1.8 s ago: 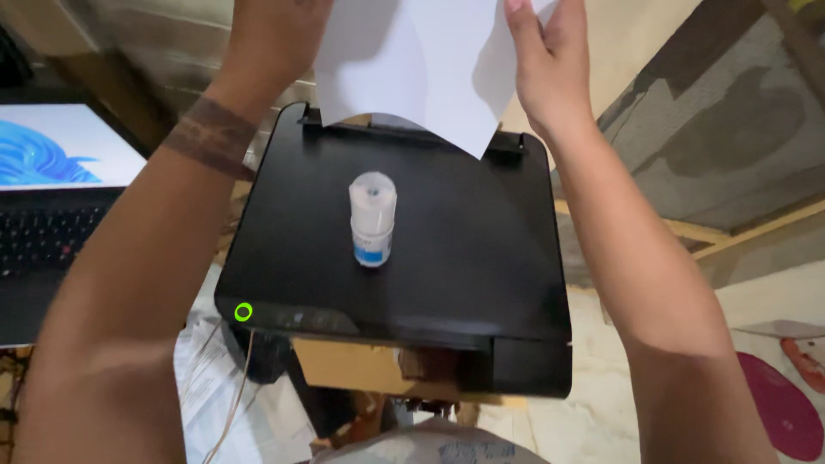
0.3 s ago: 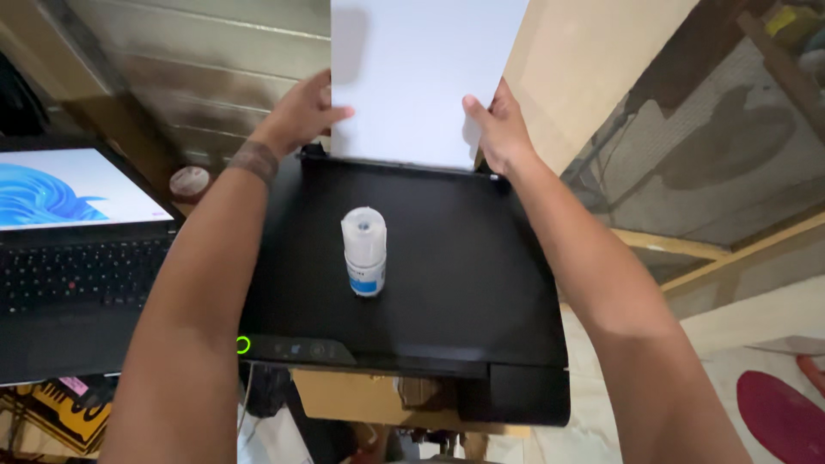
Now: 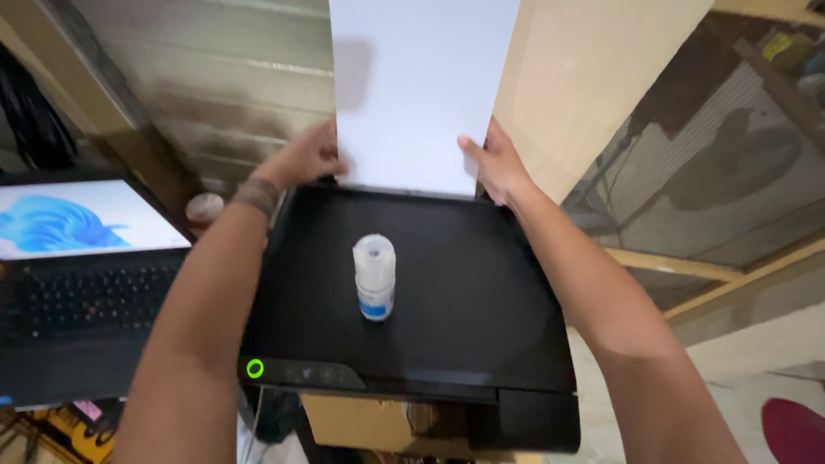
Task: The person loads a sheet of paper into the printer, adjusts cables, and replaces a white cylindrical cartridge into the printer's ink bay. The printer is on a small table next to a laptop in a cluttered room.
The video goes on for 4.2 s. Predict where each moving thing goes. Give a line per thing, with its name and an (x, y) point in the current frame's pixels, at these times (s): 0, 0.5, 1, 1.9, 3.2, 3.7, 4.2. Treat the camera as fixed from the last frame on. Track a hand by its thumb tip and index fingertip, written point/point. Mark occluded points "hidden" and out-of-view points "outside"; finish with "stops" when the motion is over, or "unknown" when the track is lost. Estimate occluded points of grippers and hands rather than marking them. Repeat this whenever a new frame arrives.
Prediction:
white paper sheets: (416, 90) (408, 91) (418, 98) (419, 101) (413, 99) (414, 97) (420, 117)
left hand: (347, 171)/(355, 125) (344, 181)/(355, 151) (343, 175)/(352, 143) (349, 172)/(355, 129) (327, 38)/(328, 39) (365, 101)/(363, 83) (363, 60)/(348, 51)
right hand: (460, 141)/(463, 112) (469, 170)/(463, 132) (467, 182)/(461, 140) (469, 178)/(464, 159) (496, 22)/(506, 35) (473, 95)/(483, 56) (535, 43)/(537, 63)

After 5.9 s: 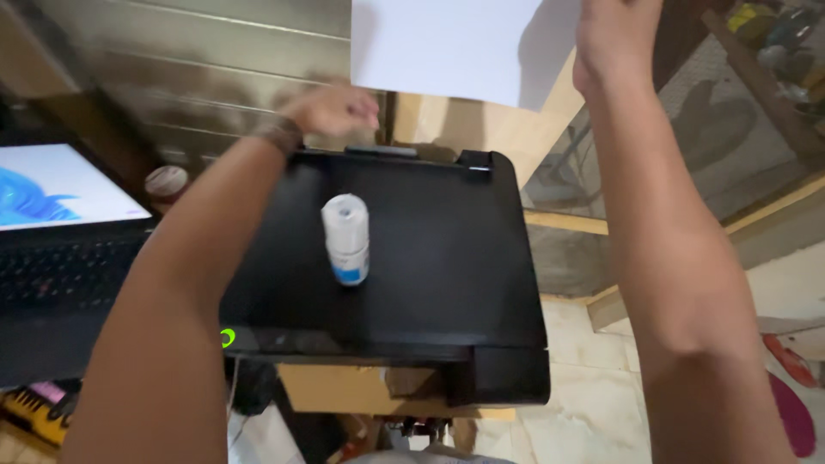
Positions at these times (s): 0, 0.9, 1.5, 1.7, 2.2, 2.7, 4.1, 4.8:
white paper sheets: hidden (438, 52) (403, 72) (397, 75) (393, 74) (395, 73) (391, 70) (387, 75)
gray printer paper support: (382, 151) (381, 129) hidden hidden hidden hidden hidden hidden
left hand: (370, 123)/(372, 108) (355, 61)/(345, 34) (320, 122)/(323, 105) (318, 136)/(319, 121) (317, 140)/(322, 120) (316, 150)/(322, 134) (331, 129)/(335, 113) (334, 99)/(339, 90)

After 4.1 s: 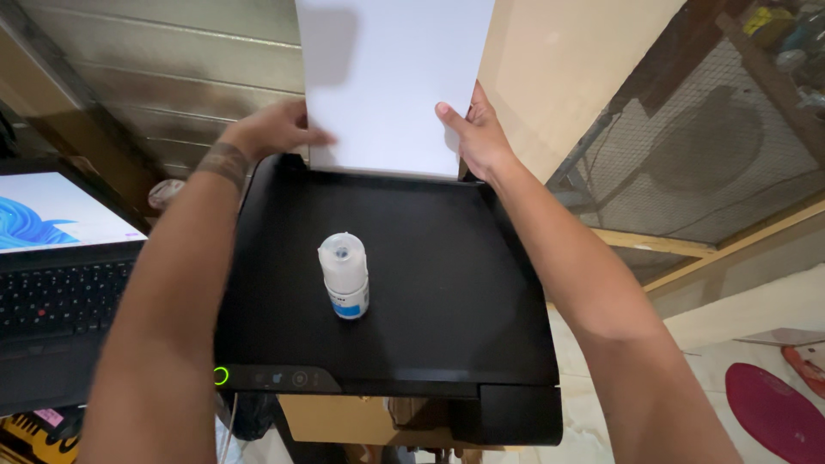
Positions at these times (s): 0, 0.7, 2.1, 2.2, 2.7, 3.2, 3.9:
left hand: (329, 144)/(334, 126) (332, 113)/(338, 103) (336, 125)/(330, 115) (334, 132)/(328, 118) (329, 135)/(325, 112) (318, 58)/(288, 20) (329, 41)/(311, 4)
right hand: (436, 104)/(445, 70) (453, 180)/(451, 156) (441, 166)/(441, 154) (444, 171)/(446, 161) (450, 146)/(445, 141) (460, 85)/(492, 45) (488, 48)/(483, 21)

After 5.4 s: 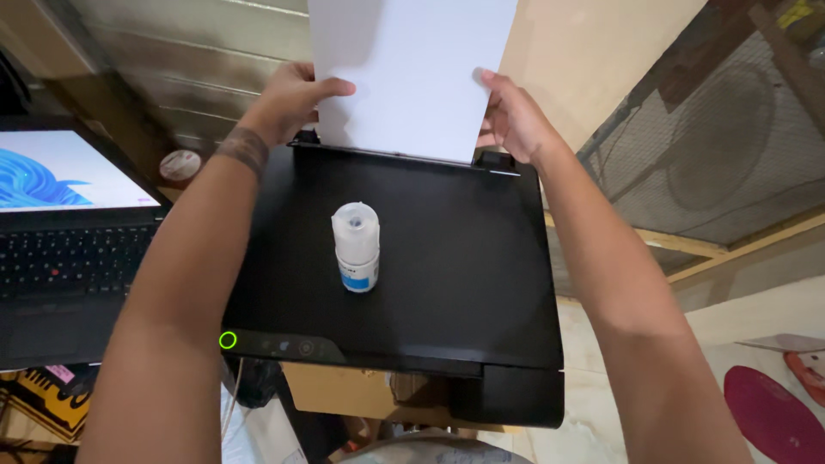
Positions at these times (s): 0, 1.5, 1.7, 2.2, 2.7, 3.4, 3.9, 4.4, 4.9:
white paper sheets: (406, 75) (409, 82) (408, 81) (404, 85) (409, 88) (403, 107) stops
left hand: (346, 90)/(343, 83) (335, 102)/(331, 93) (331, 122)/(323, 84) (331, 130)/(332, 100) (336, 134)/(303, 118) (324, 158)/(310, 135) (333, 102)/(340, 95) (287, 111)/(268, 74) (336, 291)/(289, 227)
right hand: (489, 71)/(459, 87) (491, 73)/(462, 96) (467, 147)/(463, 140) (464, 155)/(483, 112) (471, 137)/(494, 154) (472, 171)/(483, 163) (477, 133)/(484, 126) (509, 162)/(528, 120) (595, 373)/(607, 357)

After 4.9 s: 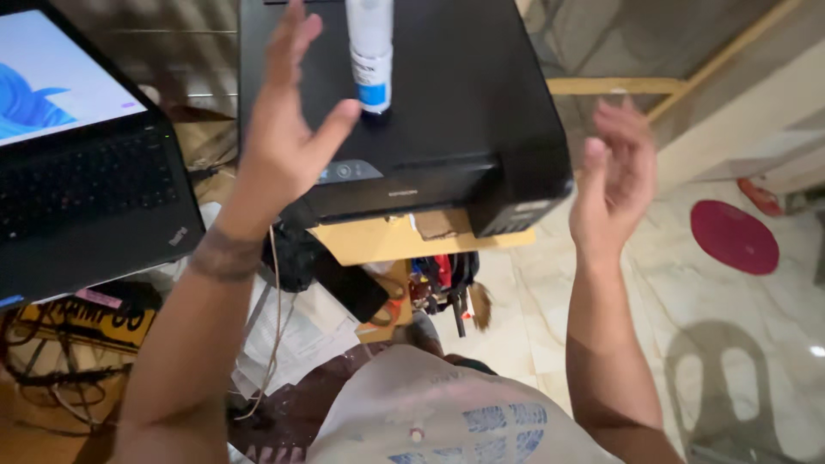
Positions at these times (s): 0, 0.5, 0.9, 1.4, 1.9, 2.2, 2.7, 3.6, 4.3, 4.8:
white ink bottle with blue label: (371, 64) (405, 150) (495, 293) (373, 264) (392, 258) (408, 255) (435, 257) (505, 240) (510, 229) (518, 254)
clear plastic bottle cap: (369, 15) (377, 83) (487, 238) (329, 213) (392, 206) (411, 204) (437, 205) (544, 185) (557, 183) (569, 213)
black ink tank cover: (535, 174) (535, 174) (535, 174) (559, 172) (556, 228) stops
blue ink tank stopper: hidden hidden hidden hidden (547, 183) (556, 182) (568, 208) stops
left hand: (346, 116)/(292, 38) (405, 153)/(412, 138) (449, 258)/(440, 216) (380, 264)/(377, 236) (406, 261)/(399, 236) (421, 258)/(413, 227) (449, 262)/(431, 220) (523, 262)/(518, 213) (532, 239)/(519, 195) (544, 261)/(519, 222)
right hand: (589, 141)/(599, 125) (624, 228)/(647, 221) (560, 209)/(611, 181) (499, 185)/(585, 155) (624, 249)/(619, 228) (600, 175)/(562, 163) (609, 185)/(599, 152) (521, 181)/(541, 191) (562, 187)/(545, 148) (587, 243)/(585, 169)

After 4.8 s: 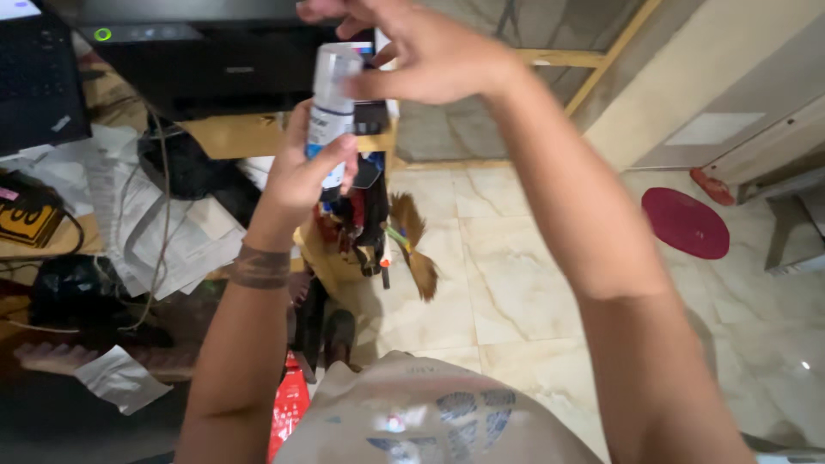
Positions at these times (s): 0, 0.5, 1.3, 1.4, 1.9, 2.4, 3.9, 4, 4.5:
white ink bottle with blue label: (330, 133) (357, 184) (386, 203) (379, 186) (328, 102) (296, 96) (411, 47) (404, 48) (384, 46)
clear plastic bottle cap: (338, 71) (378, 119) (413, 159) (407, 137) (338, 3) outside outside stops
left hand: (350, 138)/(339, 110) (386, 192)/(366, 159) (411, 219)/(381, 153) (402, 204)/(373, 136) (338, 160)/(333, 56) (307, 121)/(313, 88) (293, 87)/(282, 36) stops
right hand: (328, 78)/(312, 7) (361, 137)/(383, 70) (406, 168)/(420, 113) (393, 153)/(409, 102) (363, 31)/outside (343, 15)/outside (402, 49)/(422, 30) (397, 49)/(416, 29) (375, 51)/(387, 23)

